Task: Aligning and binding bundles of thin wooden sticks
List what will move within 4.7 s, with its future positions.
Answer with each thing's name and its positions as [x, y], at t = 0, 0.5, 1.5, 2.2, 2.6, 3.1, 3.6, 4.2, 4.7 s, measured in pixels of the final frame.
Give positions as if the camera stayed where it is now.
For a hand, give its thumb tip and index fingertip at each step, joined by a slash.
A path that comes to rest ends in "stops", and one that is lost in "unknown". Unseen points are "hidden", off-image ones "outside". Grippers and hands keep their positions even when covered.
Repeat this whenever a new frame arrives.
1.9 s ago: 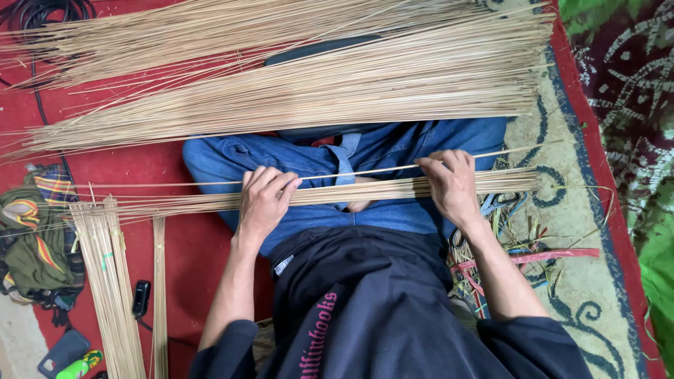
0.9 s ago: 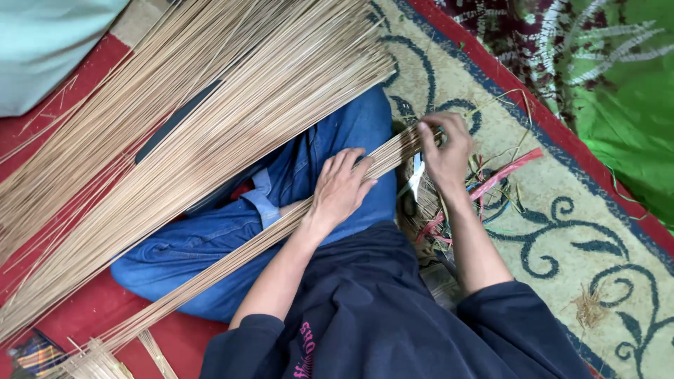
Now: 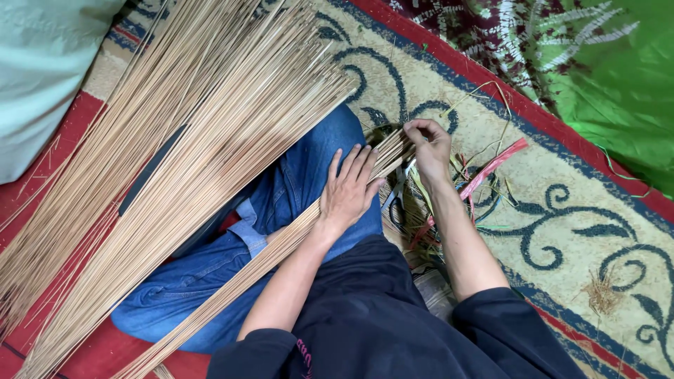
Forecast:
slim bundle of thin wooden sticks: [269, 258] [269, 258] [259, 272] stops
single long thin wooden stick: hidden [299, 226] [382, 156] [419, 140] [401, 147] [424, 143] [418, 149] [410, 150] [426, 141]
left hand: [386, 180]/[377, 151] [384, 162]/[390, 156] [368, 164]/[375, 161] [333, 168]/[340, 172] [331, 170]/[338, 172] [290, 195]/[298, 194] [295, 169]/[300, 167] [283, 171]/[289, 170] [310, 156]/[314, 154]
right hand: [405, 124]/[408, 122] [413, 133]/[419, 120] [400, 149]/[413, 130] [436, 131]/[446, 123] [415, 138]/[421, 133] [425, 137]/[432, 133] [394, 145]/[399, 143] [394, 147]/[398, 143] [412, 137]/[421, 135]

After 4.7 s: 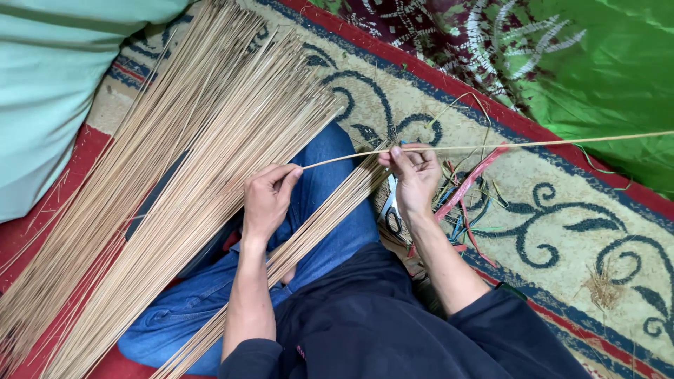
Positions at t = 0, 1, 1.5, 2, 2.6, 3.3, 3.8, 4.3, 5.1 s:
left hand: [300, 170]/[304, 168] [299, 173]/[303, 172] [260, 197]/[268, 193] [242, 206]/[246, 205] [257, 193]/[261, 195] [254, 218]/[258, 218] [252, 216]/[256, 218] [245, 224]/[250, 225] [242, 227]/[246, 229]
right hand: [394, 148]/[402, 145] [401, 143]/[405, 141] [416, 139]/[421, 139] [421, 141]/[424, 142] [437, 137]/[440, 139] [375, 160]/[377, 156] [385, 153]/[387, 153] stops

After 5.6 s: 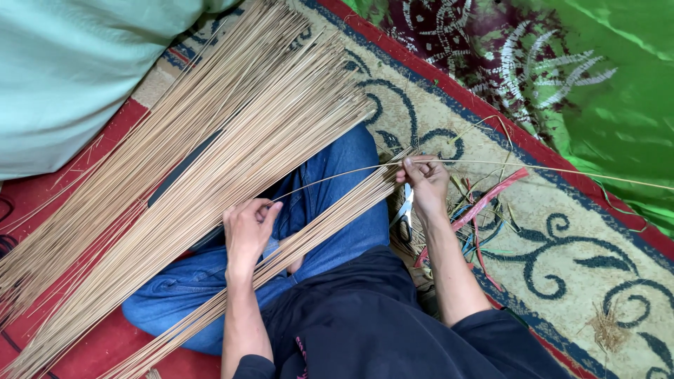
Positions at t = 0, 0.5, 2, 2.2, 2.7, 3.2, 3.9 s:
left hand: [280, 204]/[274, 207] [329, 187]/[329, 188] [367, 170]/[373, 173] [366, 162]/[369, 165] [348, 146]/[355, 150] [359, 164]/[332, 123] [298, 193]/[301, 193]
right hand: [405, 158]/[409, 159] [400, 162]/[403, 163] [387, 169]/[389, 169] [386, 169]/[388, 168] [384, 170]/[386, 170] [380, 172]/[383, 171] [389, 169]/[391, 168]

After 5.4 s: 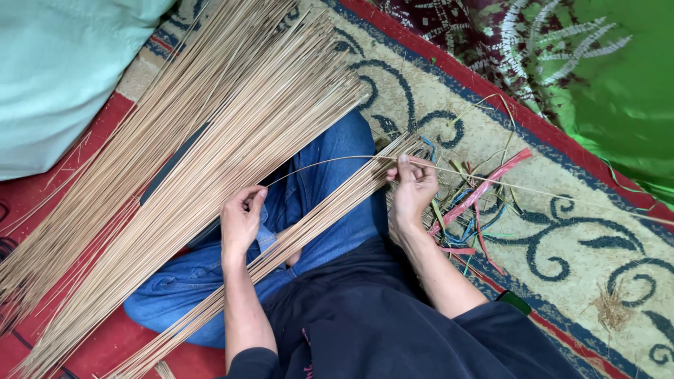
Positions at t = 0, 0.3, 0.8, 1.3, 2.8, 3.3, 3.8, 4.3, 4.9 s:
single long thin wooden stick: [434, 167] [447, 150] [443, 158] [435, 159] [426, 159] [399, 168] [316, 212] [306, 216] [293, 224]
left hand: [263, 192]/[265, 191] [289, 175]/[291, 176] [308, 179]/[312, 181] [312, 172]/[314, 171] [323, 194]/[317, 190] [254, 219]/[258, 219] [232, 262]/[239, 265] [207, 296]/[211, 298] [202, 301]/[207, 302]
right hand: [403, 155]/[406, 156] [436, 144]/[438, 146] [376, 160]/[380, 152] [384, 152]/[386, 152] [365, 163]/[368, 162] [429, 149]/[411, 153] [354, 186]/[340, 194] [320, 198]/[318, 198] [309, 201]/[307, 202]

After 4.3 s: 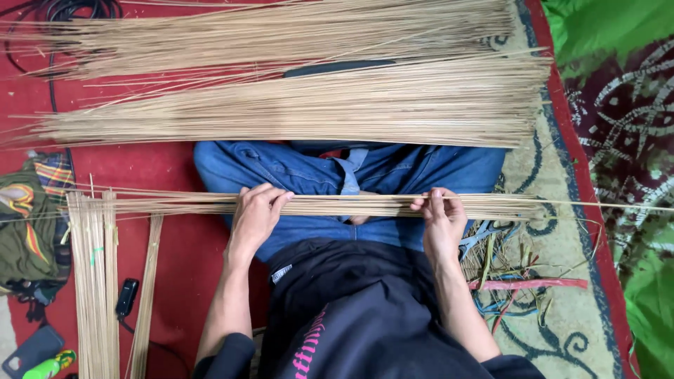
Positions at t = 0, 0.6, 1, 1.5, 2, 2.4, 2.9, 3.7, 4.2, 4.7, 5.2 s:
single long thin wooden stick: [427, 197] [409, 194] [376, 197] [351, 197] [344, 200] [337, 202] [361, 202] [426, 196] [417, 196] [415, 196] [412, 193]
left hand: [294, 195]/[291, 199] [285, 196]/[285, 200] [289, 197]/[285, 200] [275, 199]/[271, 198] [314, 202]/[305, 199] [300, 203]/[296, 202] [277, 206]/[270, 207] [306, 203]/[309, 203] [310, 210]/[309, 208] [262, 211]/[251, 213] [240, 211]/[223, 216]
right hand: [438, 191]/[434, 190] [427, 186]/[422, 186] [431, 187]/[420, 194] [415, 188]/[404, 197] [392, 191]/[382, 200] [436, 187]/[426, 195] [454, 193]/[447, 201] [425, 192]/[439, 191] [385, 196]/[400, 193] [395, 193]/[409, 192] [402, 191]/[417, 190]

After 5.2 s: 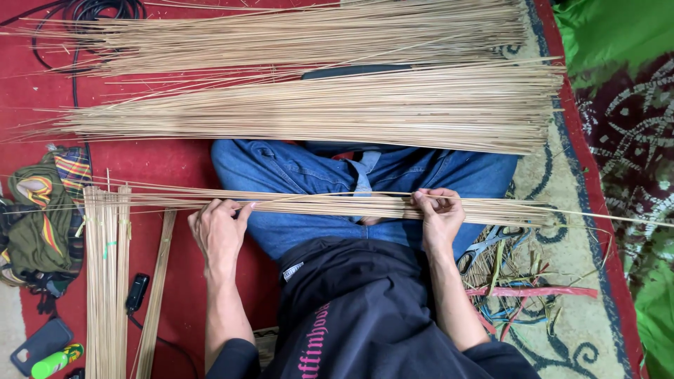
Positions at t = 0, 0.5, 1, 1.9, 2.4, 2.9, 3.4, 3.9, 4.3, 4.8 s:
single long thin wooden stick: [427, 195] [418, 194] [415, 195] [393, 203] [408, 199] [399, 190] [406, 173] [397, 188] [397, 181] [410, 198]
left hand: [256, 205]/[240, 209] [241, 209]/[238, 210] [241, 210]/[231, 208] [319, 202]/[315, 206] [289, 206]/[290, 208] [297, 200]/[299, 201] [253, 193]/[258, 193] [234, 210]/[237, 210] [230, 205]/[231, 202] [296, 210]/[287, 211]
right hand: [416, 193]/[431, 193] [426, 193]/[442, 191] [477, 190]/[488, 188] [424, 199]/[425, 198] [461, 195]/[463, 195] [476, 189]/[479, 192] [487, 191]/[488, 194] [507, 190]/[507, 194] [497, 191]/[497, 195] [453, 192]/[456, 192]

